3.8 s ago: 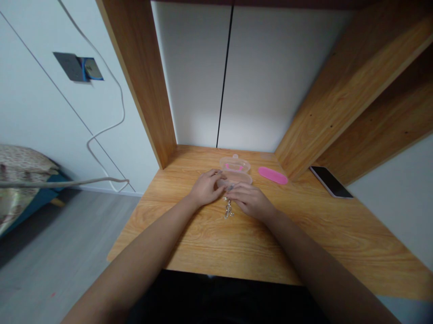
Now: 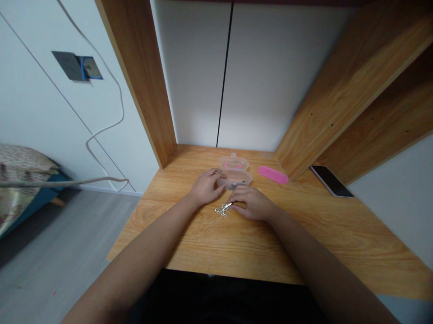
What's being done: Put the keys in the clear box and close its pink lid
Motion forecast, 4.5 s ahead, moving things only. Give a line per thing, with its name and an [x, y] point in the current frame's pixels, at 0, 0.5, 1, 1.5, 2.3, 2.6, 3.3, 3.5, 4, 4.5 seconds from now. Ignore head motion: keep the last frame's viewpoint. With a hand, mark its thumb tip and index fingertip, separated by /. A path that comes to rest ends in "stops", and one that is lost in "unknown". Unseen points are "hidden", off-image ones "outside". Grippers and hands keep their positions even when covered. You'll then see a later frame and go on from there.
small silver scissors: [223, 209] [223, 200] [233, 180] [238, 174] [238, 182] [238, 182] [236, 182] stops
right hand: [233, 206]/[228, 206] [232, 200]/[228, 199] [241, 184]/[239, 182] [246, 179]/[244, 176] [251, 176]/[246, 174] [252, 175]/[246, 174] [246, 177]/[243, 180] [244, 178]/[241, 180] [242, 181]/[236, 183] [241, 182]/[236, 184]

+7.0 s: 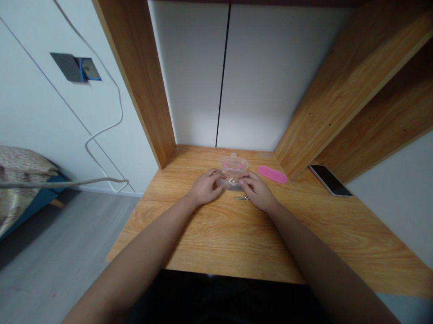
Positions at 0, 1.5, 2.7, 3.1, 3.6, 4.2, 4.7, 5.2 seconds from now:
right hand: [241, 183]/[235, 184] [241, 182]/[235, 184] [244, 180]/[246, 176] [239, 187]/[244, 194] [235, 196]/[235, 198] [235, 197]/[231, 196] stops

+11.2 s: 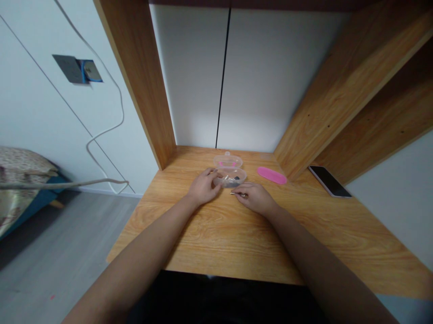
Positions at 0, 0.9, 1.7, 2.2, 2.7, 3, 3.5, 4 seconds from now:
clear plastic hinged box: [230, 172] [229, 172] [230, 172] [230, 172] [232, 174] [235, 177] [237, 178] [238, 179]
small metal nail clipper: [240, 193] [242, 191] [245, 192] [238, 194] [235, 183] [235, 184] [239, 183] [236, 187]
left hand: [221, 185]/[222, 178] [221, 184]/[223, 178] [221, 185]/[223, 178] [221, 185]/[223, 178] [223, 187]/[225, 180] [225, 190]/[228, 182] [226, 193]/[230, 185] [226, 193]/[230, 186]
right hand: [236, 194]/[230, 194] [238, 191]/[235, 190] [241, 192]/[241, 193] [234, 196]/[231, 196] [240, 186]/[238, 185] [240, 185]/[238, 184] [242, 184]/[239, 181] [239, 186]/[236, 185]

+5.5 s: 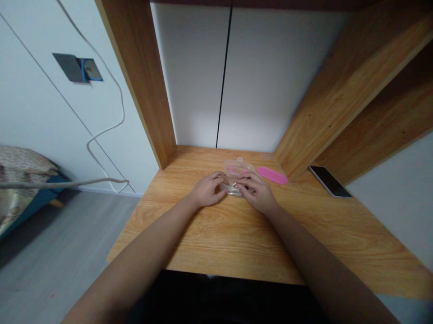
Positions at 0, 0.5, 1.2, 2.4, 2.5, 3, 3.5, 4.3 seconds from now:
pink oval lid: [273, 176] [273, 176] [272, 175] [256, 157] [249, 161] [233, 171] stops
left hand: [227, 192]/[230, 186] [226, 189]/[228, 184] [223, 187]/[224, 182] [223, 187]/[224, 180] [223, 187]/[224, 180] [224, 186]/[225, 175] [224, 181]/[223, 165] [223, 178]/[223, 169]
right hand: [240, 186]/[235, 183] [253, 175]/[250, 166] [251, 181]/[260, 177] [252, 181]/[246, 165] [248, 184]/[240, 170] [237, 193]/[226, 184] [237, 194]/[225, 185] [239, 186]/[237, 172]

